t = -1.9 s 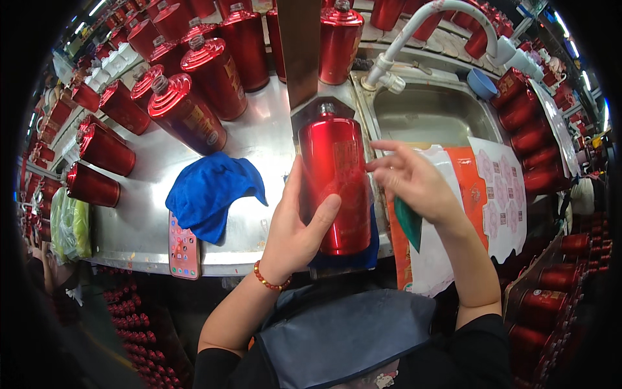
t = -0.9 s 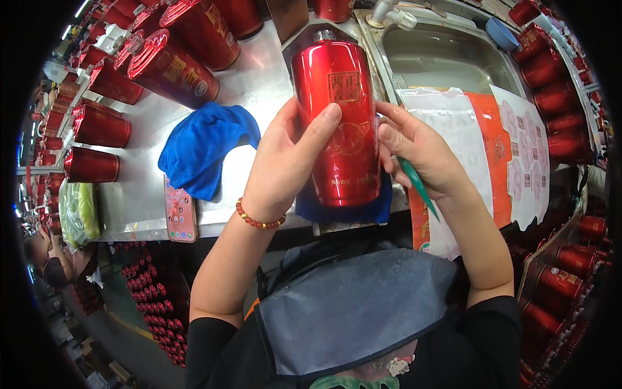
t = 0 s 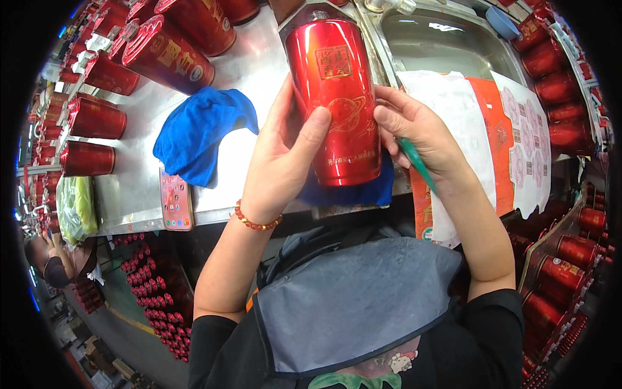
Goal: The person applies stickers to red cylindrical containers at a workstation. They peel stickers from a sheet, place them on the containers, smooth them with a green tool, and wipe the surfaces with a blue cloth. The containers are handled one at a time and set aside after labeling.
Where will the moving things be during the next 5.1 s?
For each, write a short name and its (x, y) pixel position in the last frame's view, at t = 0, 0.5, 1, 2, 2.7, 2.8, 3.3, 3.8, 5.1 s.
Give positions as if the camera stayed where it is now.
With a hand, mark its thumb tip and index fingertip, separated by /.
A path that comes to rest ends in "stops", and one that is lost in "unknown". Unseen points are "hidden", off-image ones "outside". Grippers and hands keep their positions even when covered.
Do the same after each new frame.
green plastic squeegee: (416, 162) (416, 172) (418, 175) (417, 155) (393, 9) (357, 66) (412, 94) (418, 73) (395, 158)
left hand: (327, 112)/(306, 71) (329, 112)/(305, 73) (336, 117)/(308, 73) (340, 130)/(304, 79) stops
right hand: (376, 109)/(361, 93) (371, 118)/(362, 91) (371, 123)/(362, 94) (398, 92)/(377, 84) (367, 26)/(364, 8) (366, 48)/(360, 29) (403, 99)/(398, 83) (412, 90)/(403, 70) (406, 190)/(372, 161)

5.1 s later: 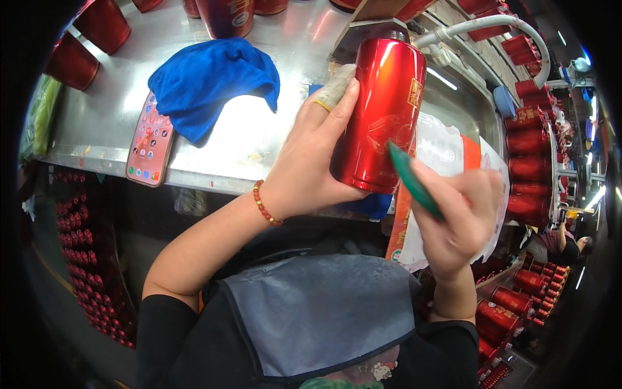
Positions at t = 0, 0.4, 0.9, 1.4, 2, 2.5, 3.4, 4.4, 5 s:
red bottle with gold lettering: (383, 112) (380, 107) (379, 107) (383, 106) (382, 106) (413, 125) (385, 112) stops
green plastic squeegee: (413, 180) (368, 191) (405, 142) (392, 163) (369, 185) (376, 155) (386, 101) (359, 187) (474, 193)
left hand: (366, 180)/(361, 78) (369, 172)/(362, 81) (367, 180)/(359, 81) (361, 182)/(353, 81) (358, 184)/(359, 95) (364, 170)/(354, 79) (337, 186)/(342, 94) (279, 150)/(273, 55) (343, 204)/(378, 135)
right hand: (407, 210)/(401, 177) (399, 201)/(381, 164) (427, 127)/(424, 99) (410, 132)/(407, 117) (403, 176)/(389, 151) (375, 141)/(386, 137) (403, 85)/(406, 64) (390, 198)/(386, 184) (487, 160)/(468, 168)

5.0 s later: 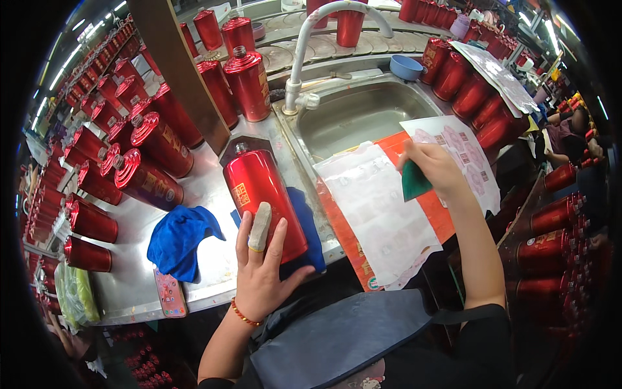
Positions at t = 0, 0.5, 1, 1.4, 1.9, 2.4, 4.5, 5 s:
green plastic squeegee: (414, 181) (389, 172) (405, 160) (420, 173) (453, 268) (497, 325) (395, 136) (396, 120)
translucent white cover paper: (379, 212) (378, 212) (383, 213) (380, 217) (390, 242) (459, 306) hidden hidden
white decal sheet with gold stripes: hidden hidden hidden hidden hidden hidden (363, 163) (358, 146)
left hand: (305, 272)/(278, 219) (306, 273)/(270, 241) (305, 271)/(278, 246) (304, 272)/(278, 246) (303, 272)/(272, 242) (296, 271)/(261, 241) (298, 319)/(247, 288) (295, 311)/(245, 279)
right hand: (399, 147)/(395, 166) (364, 156)/(360, 147) (382, 160)/(372, 147) (391, 159)/(390, 150) (418, 254)/(412, 213) (480, 294)/(477, 282) (385, 141)/(389, 142) (381, 122)/(381, 120)

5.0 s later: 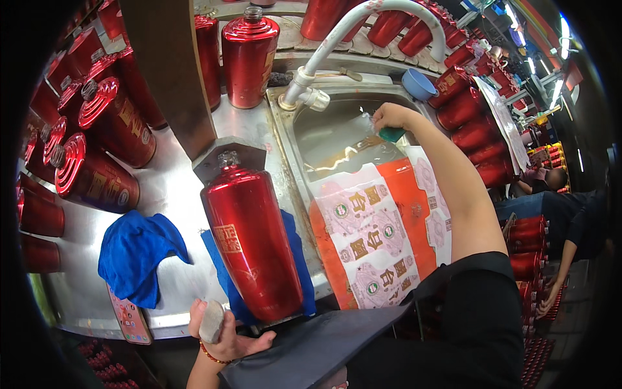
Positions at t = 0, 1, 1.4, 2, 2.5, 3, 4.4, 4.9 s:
green plastic squeegee: (391, 134) (418, 99) (419, 96) (443, 92) (434, 71) (379, 43) (383, 99) (378, 99)
white decal sheet with gold stripes: (342, 151) (439, 120) (438, 119) (461, 114) (417, 76) (352, 45) (352, 77) (347, 78)
left hand: (268, 337)/(218, 312) (239, 311)/(189, 273) (238, 312)/(187, 274) (242, 312)/(193, 273) (265, 315)/(233, 287) (269, 312)/(237, 283) (253, 313)/(216, 281) (255, 313)/(218, 280)
right hand: (375, 132)/(374, 129) (421, 74)/(418, 71) (416, 79)/(415, 76) (442, 68)/(437, 66) (419, 42)/(405, 39) (350, 23)/(341, 19) (373, 81)/(377, 90) (374, 84)/(378, 90)

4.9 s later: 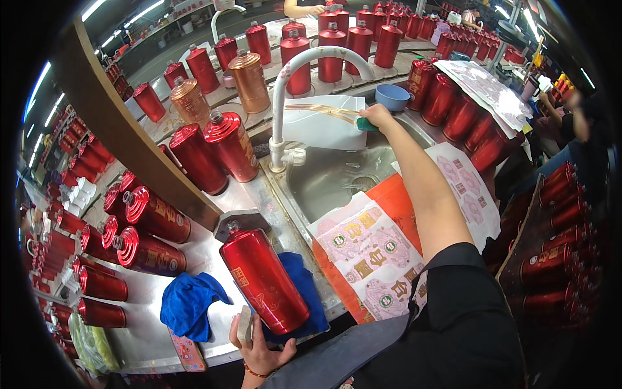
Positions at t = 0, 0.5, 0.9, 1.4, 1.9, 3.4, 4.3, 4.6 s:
green plastic squeegee: (365, 124) (360, 123) (384, 109) (411, 313) (454, 301) (364, 318) stops
thin gold decal strip: hidden (332, 114) (337, 100) (340, 171) (338, 322) (299, 311) (302, 313) (305, 312)
left hand: (292, 340)/(253, 316) (291, 339)/(253, 315) (287, 336)/(259, 315) (345, 359)/(281, 276) (290, 349)/(293, 339) (287, 332)/(250, 309) (293, 320)/(247, 287) (292, 321)/(251, 288)
right hand: (356, 113)/(363, 116) (363, 105)/(364, 106) (377, 87)/(379, 92) (344, 313)/(343, 304) (412, 287)/(408, 287) (318, 302)/(325, 302) (325, 301)/(329, 301) (320, 305)/(325, 303)

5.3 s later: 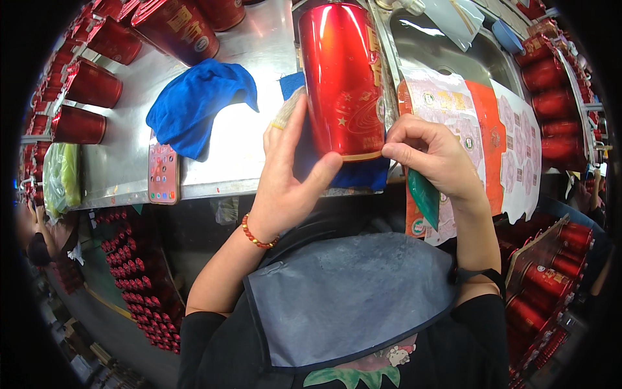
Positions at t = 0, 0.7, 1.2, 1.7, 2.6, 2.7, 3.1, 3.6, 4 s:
green plastic squeegee: (424, 196) (427, 193) (424, 197) (442, 207) (425, 200) (424, 199) stops
thin gold decal strip: (363, 157) (365, 156) (363, 156) (357, 158) (348, 157) (347, 157) (343, 158) (358, 157) (347, 157)
left hand: (339, 162)/(301, 97) (327, 197)/(328, 164) (350, 151)/(348, 88) (346, 156)/(323, 86) (328, 156)/(304, 97) (324, 172)/(304, 120) (346, 191)/(366, 179) (336, 155)/(342, 105) (331, 158)/(311, 108)
right hand: (386, 152)/(390, 155) (389, 152)/(394, 156) (384, 155)/(389, 158) (401, 166)/(399, 169) (383, 157)/(387, 160) stops

